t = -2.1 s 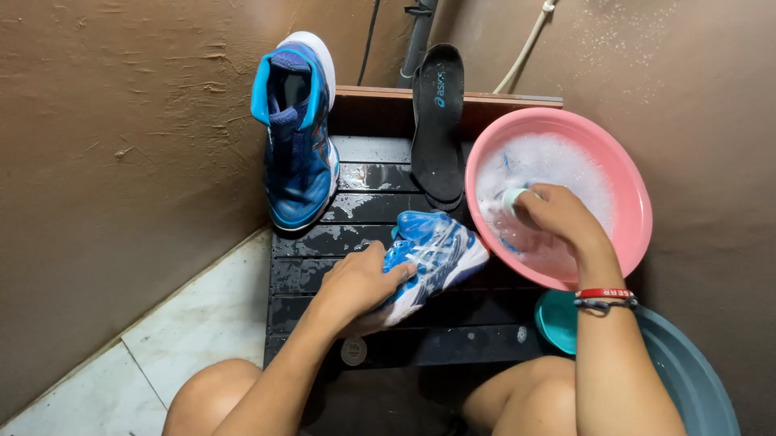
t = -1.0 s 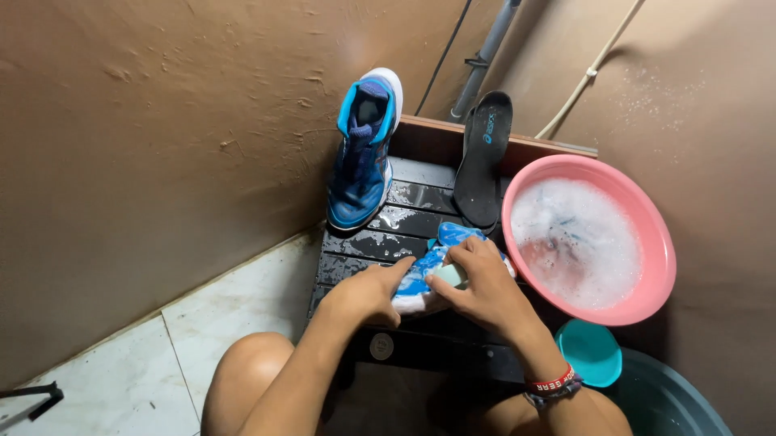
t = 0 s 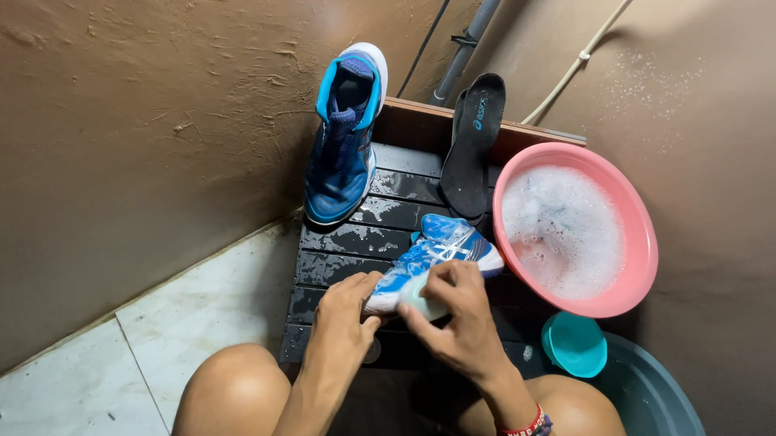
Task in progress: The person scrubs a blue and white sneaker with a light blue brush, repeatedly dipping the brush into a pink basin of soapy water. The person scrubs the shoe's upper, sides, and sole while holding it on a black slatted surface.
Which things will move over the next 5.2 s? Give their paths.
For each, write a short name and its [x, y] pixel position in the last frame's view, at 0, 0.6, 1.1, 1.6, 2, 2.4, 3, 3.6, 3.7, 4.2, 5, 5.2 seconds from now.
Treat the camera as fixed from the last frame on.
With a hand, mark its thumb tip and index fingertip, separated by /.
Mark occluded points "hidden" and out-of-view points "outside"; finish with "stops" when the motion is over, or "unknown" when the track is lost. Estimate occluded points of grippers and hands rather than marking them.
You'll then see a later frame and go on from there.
light blue scrub brush: [421, 297] [450, 278] [419, 307] [418, 306] [426, 292] [428, 293] [424, 286] [439, 273] [429, 279] [405, 318] [422, 299] [436, 278]
left hand: [376, 322]/[384, 278] [374, 321]/[386, 273] [373, 321]/[386, 276] [376, 320]/[385, 273] [376, 321]/[384, 272] [380, 321]/[386, 274] [377, 323]/[390, 279] [382, 324]/[390, 279] [382, 324]/[391, 283] [365, 328]/[390, 302] [376, 320]/[387, 275] [381, 321]/[388, 275]
right hand: [402, 307]/[428, 307] [431, 281]/[452, 282] [397, 315]/[423, 308] [399, 309]/[426, 305] [404, 299]/[438, 303] [405, 296]/[441, 303] [400, 293]/[428, 294] [419, 271]/[448, 279] [411, 277]/[440, 285] [380, 331]/[417, 323] [397, 307]/[426, 303] [417, 276]/[443, 281]

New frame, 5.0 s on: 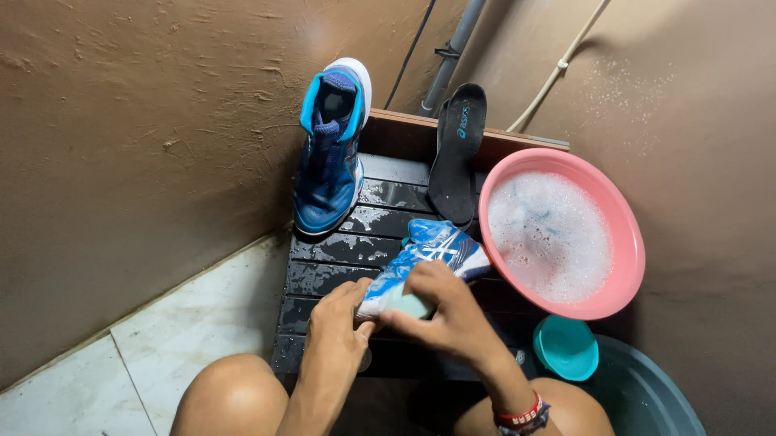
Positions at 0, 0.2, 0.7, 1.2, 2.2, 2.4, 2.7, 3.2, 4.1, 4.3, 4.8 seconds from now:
soapy blue and white sneaker: [420, 259] [418, 263] [414, 264] [441, 260] [430, 254] [433, 252] [433, 256] [435, 255] [417, 259] [417, 259] [441, 251]
light blue scrub brush: [407, 305] [422, 285] [437, 283] [439, 309] [461, 280] [449, 287] [468, 277] [435, 296] [474, 270] [455, 269] [432, 298]
left hand: [365, 328]/[375, 283] [370, 329]/[376, 283] [361, 326]/[359, 279] [396, 330]/[419, 276] [418, 316]/[407, 270] [420, 313]/[411, 271] [425, 323]/[418, 277] [422, 321]/[379, 248] [405, 312]/[371, 240] [404, 311]/[365, 237] [429, 320]/[377, 245]
right hand: [383, 313]/[412, 309] [403, 283]/[429, 287] [417, 280]/[436, 277] [418, 316]/[446, 308] [434, 276]/[451, 274] [420, 288]/[447, 284] [444, 268]/[462, 270] [410, 304]/[436, 296] [456, 258]/[469, 261] [440, 260]/[451, 263] [405, 308]/[434, 293]

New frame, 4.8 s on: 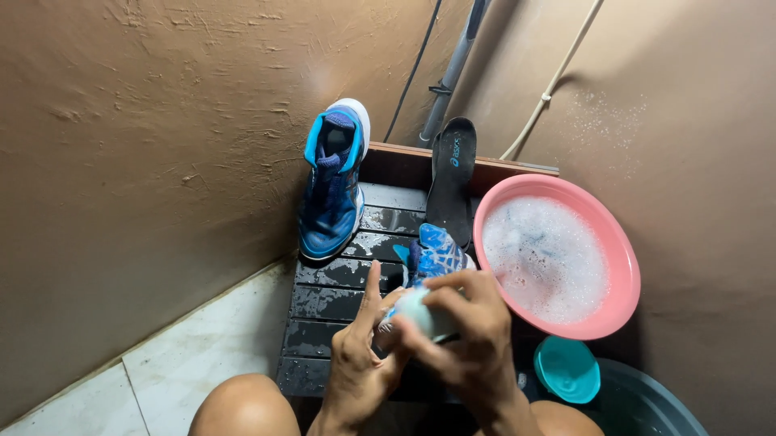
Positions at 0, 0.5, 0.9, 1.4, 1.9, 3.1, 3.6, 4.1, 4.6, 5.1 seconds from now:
soapy blue and white sneaker: [430, 269] [427, 274] [388, 313] [407, 313] [395, 291] [406, 303] [399, 298] [399, 299] [410, 312] [395, 311]
light blue scrub brush: [422, 312] [408, 338] [479, 296] [488, 314] [468, 341] [483, 324] [453, 355] [454, 359] [493, 317] [479, 306]
left hand: [421, 334]/[372, 265] [414, 339]/[371, 269] [426, 345]/[373, 280] [469, 362]/[441, 311] [455, 354]/[455, 302] [462, 358]/[448, 314] [447, 375]/[445, 315] [453, 384]/[449, 322] [469, 366]/[458, 319] [438, 353]/[431, 300]
right hand: [397, 322]/[424, 308] [370, 355]/[404, 337] [467, 282]/[471, 290] [506, 314]/[484, 303] [436, 359]/[481, 336] [460, 327]/[485, 303] [419, 367]/[457, 336] [417, 379]/[445, 333] [461, 312]/[495, 289] [469, 314]/[481, 297]

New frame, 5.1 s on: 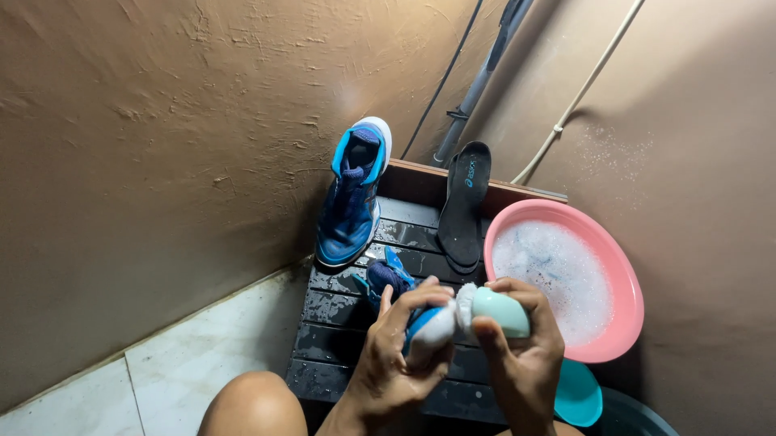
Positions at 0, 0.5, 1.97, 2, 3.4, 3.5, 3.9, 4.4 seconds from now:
soapy blue and white sneaker: [412, 312] [423, 307] [419, 300] [420, 299] [420, 305] [420, 306] [420, 305] [429, 317]
light blue scrub brush: [492, 312] [496, 327] [496, 302] [496, 302] [459, 314] [469, 304] [459, 337] [484, 308]
left hand: [452, 355]/[448, 304] [467, 357]/[462, 303] [440, 297]/[413, 255] [440, 298]/[419, 256] [434, 327]/[429, 267] [443, 311]/[432, 272] [429, 319]/[430, 278] [452, 330]/[445, 295]
right hand: [483, 319]/[494, 305] [474, 328]/[498, 316] [487, 311]/[508, 283] [486, 311]/[508, 282] [426, 331]/[471, 296] [437, 317]/[481, 286] [426, 359]/[468, 318] [456, 315]/[491, 287]

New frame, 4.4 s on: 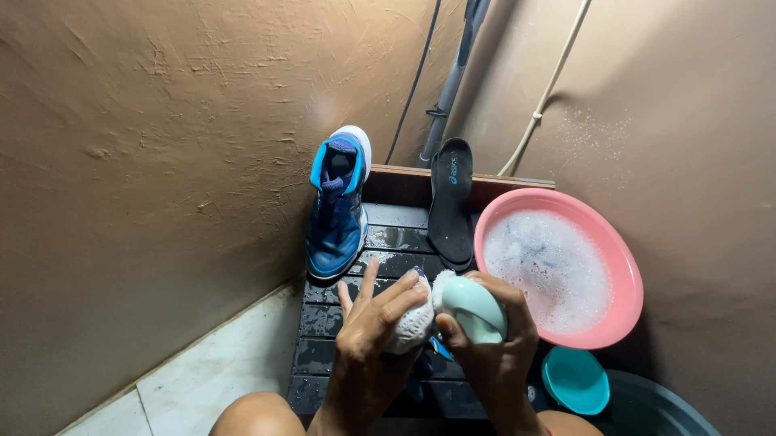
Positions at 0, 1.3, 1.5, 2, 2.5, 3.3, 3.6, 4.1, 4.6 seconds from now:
soapy blue and white sneaker: [412, 323] [422, 331] [422, 330] [426, 337] [423, 341] [426, 340] [404, 324] [408, 328] [402, 335]
light blue scrub brush: [468, 308] [483, 315] [476, 363] [485, 324] [483, 344] [482, 298] [477, 295] [460, 295] [449, 333]
left hand: [437, 333]/[425, 299] [438, 348]/[431, 318] [436, 356]/[430, 318] [438, 359]/[438, 318] [447, 365]/[432, 331] [435, 368]/[427, 332] [413, 348]/[399, 312] [419, 356]/[397, 320] [422, 358]/[405, 324]
right hand: [441, 317]/[473, 286] [455, 336]/[475, 301] [447, 385]/[467, 334] [454, 335]/[480, 302] [447, 357]/[476, 317] [458, 302]/[476, 281] [470, 294]/[476, 281] [442, 303]/[454, 276] [429, 358]/[450, 315]

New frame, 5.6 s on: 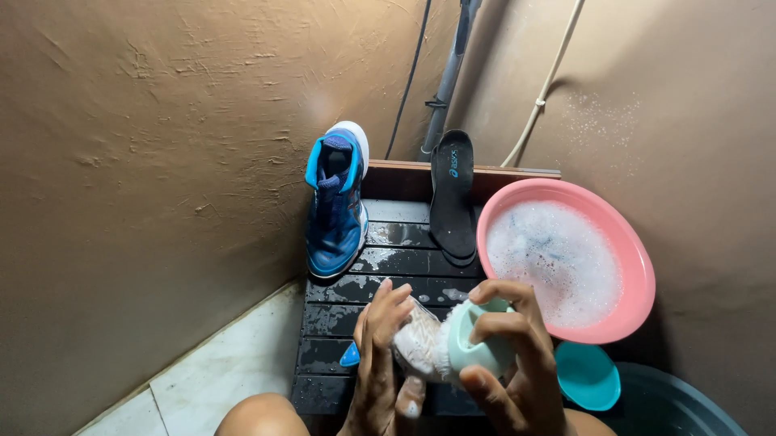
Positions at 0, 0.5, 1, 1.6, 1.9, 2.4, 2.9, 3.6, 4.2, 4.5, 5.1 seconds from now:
soapy blue and white sneaker: [415, 342] [417, 353] [415, 351] [363, 308] [370, 314] [382, 319] [402, 315] [407, 328] [391, 316] [384, 315] [400, 307]
light blue scrub brush: [478, 339] [467, 331] [460, 327] [469, 302] [464, 299] [426, 329] [449, 285] [458, 293] [438, 316] [435, 307] [451, 283]
left hand: [415, 375]/[409, 307] [463, 386]/[421, 318] [447, 399]/[401, 321] [337, 331]/[298, 263] [353, 315]/[310, 294] [387, 355]/[365, 313] [379, 343]/[363, 314] [400, 358]/[378, 327] [391, 356]/[373, 318] [376, 344]/[358, 315] [375, 336]/[357, 312]
right hand: [472, 368]/[473, 340] [461, 359]/[474, 332] [460, 339]/[467, 324] [485, 298]/[462, 283] [463, 297]/[462, 294] [407, 359]/[425, 332] [437, 286]/[443, 273] [439, 302]/[451, 282] [424, 337]/[439, 307] [419, 329]/[439, 308] [438, 286]/[447, 286]

